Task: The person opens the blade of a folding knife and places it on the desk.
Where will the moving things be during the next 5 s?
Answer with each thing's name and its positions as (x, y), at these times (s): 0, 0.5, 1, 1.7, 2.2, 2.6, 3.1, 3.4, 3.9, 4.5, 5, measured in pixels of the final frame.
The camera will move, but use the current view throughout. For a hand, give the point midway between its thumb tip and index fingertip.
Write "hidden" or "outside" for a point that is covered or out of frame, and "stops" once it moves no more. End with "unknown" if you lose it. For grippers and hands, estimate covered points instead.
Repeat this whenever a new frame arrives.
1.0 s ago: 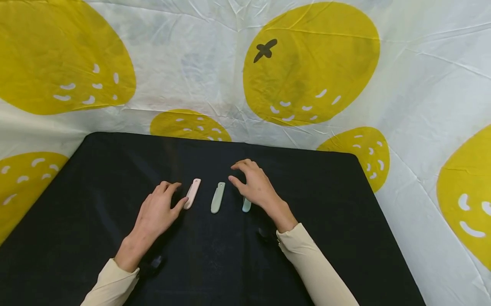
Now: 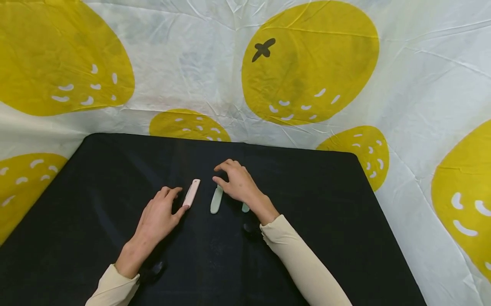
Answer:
pink folding knife: (191, 194) (191, 194) (191, 194) (190, 193) (188, 187) (187, 183) (186, 183) (184, 184) (184, 185) (188, 191) (190, 194)
left hand: (187, 199) (187, 201) (187, 202) (187, 203) (185, 194) (182, 189) (179, 180) (178, 178) (182, 177) (186, 179) (188, 182)
right hand: (217, 175) (209, 178) (203, 182) (200, 183) (204, 176) (205, 174) (201, 180) (197, 185) (192, 190) (192, 182) (196, 185)

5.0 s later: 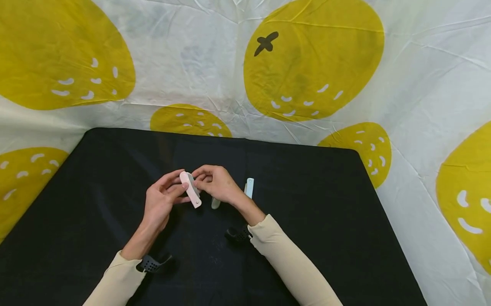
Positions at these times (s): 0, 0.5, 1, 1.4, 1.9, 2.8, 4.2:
left hand: (189, 178) (183, 175) (186, 173) (183, 179) (193, 188) (190, 191) (187, 198)
right hand: (197, 181) (202, 172) (203, 174) (208, 174) (210, 173) (217, 167) (209, 159)

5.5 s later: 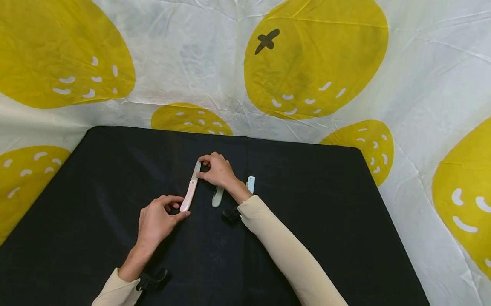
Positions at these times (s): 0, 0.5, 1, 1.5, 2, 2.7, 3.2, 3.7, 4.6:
pale green folding knife: (218, 196) (218, 196) (218, 196) (218, 196) (218, 196) (219, 193) (218, 190) (215, 179) (207, 178)
left hand: (189, 207) (189, 209) (193, 202) (209, 201) (216, 204) (218, 205) (217, 200) (209, 186) (201, 173)
right hand: (201, 167) (200, 170) (210, 163) (225, 167) (226, 176) (226, 180) (228, 176) (232, 167) (223, 179)

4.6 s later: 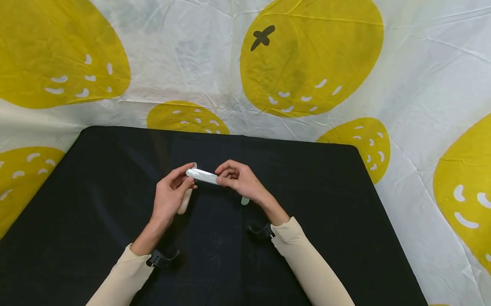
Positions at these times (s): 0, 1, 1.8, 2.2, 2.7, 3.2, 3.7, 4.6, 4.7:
pale green folding knife: (203, 176) (203, 182) (202, 183) (200, 184) (204, 187) (204, 189) (200, 182) (200, 173) (201, 174)
left hand: (197, 172) (200, 170) (196, 172) (194, 173) (202, 179) (202, 185) (194, 182) stops
right hand: (220, 177) (206, 173) (211, 171) (213, 170) (216, 175) (216, 175) (224, 163) (229, 157) (229, 157)

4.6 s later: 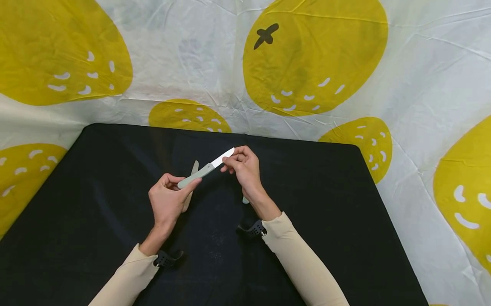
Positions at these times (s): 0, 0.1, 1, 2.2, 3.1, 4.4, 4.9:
pale green folding knife: (203, 172) (204, 172) (214, 182) (213, 181) (221, 175) stops
light blue folding knife: (245, 200) (245, 200) (245, 200) (245, 200) (245, 200) (245, 200) (249, 189)
left hand: (196, 180) (197, 182) (208, 195) (212, 202) (214, 202) (245, 202) (247, 201)
right hand: (231, 156) (231, 156) (227, 152) (223, 162) (227, 161) (254, 172) (254, 176)

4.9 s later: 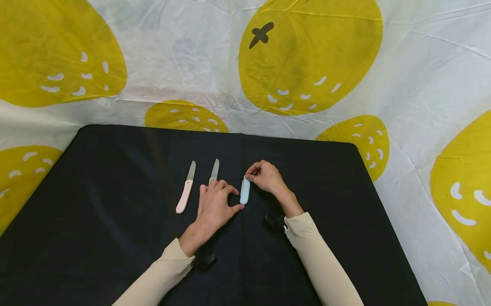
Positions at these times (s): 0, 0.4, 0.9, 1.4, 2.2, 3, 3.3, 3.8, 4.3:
light blue folding knife: (245, 190) (244, 189) (238, 176) (230, 172) (217, 174) (218, 181) (217, 182) (217, 182) (216, 176)
left hand: (245, 202) (244, 199) (233, 184) (223, 172) (215, 165) (218, 165) (217, 166) (218, 169) (215, 163)
right hand: (252, 177) (253, 176) (253, 166) (248, 167) (231, 179) (222, 173) (222, 174) (223, 175) (227, 167)

